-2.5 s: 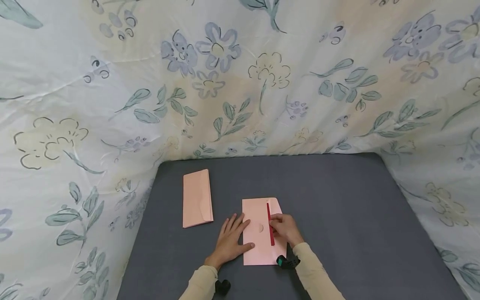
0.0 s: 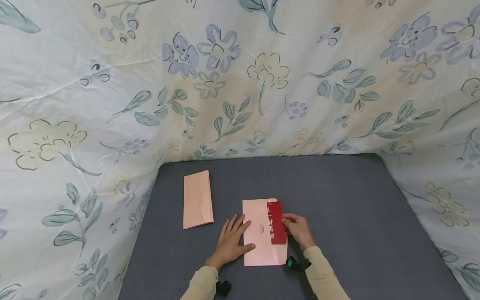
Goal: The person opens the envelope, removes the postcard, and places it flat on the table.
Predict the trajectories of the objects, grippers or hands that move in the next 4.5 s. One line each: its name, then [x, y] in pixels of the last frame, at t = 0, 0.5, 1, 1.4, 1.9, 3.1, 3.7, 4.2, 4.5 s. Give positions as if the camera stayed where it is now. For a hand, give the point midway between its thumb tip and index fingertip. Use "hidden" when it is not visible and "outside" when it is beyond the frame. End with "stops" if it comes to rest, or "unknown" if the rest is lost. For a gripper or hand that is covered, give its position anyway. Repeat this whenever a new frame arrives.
right hand: [283, 219] [284, 219] [285, 218] [285, 217] [285, 217] [290, 218] [291, 218] stops

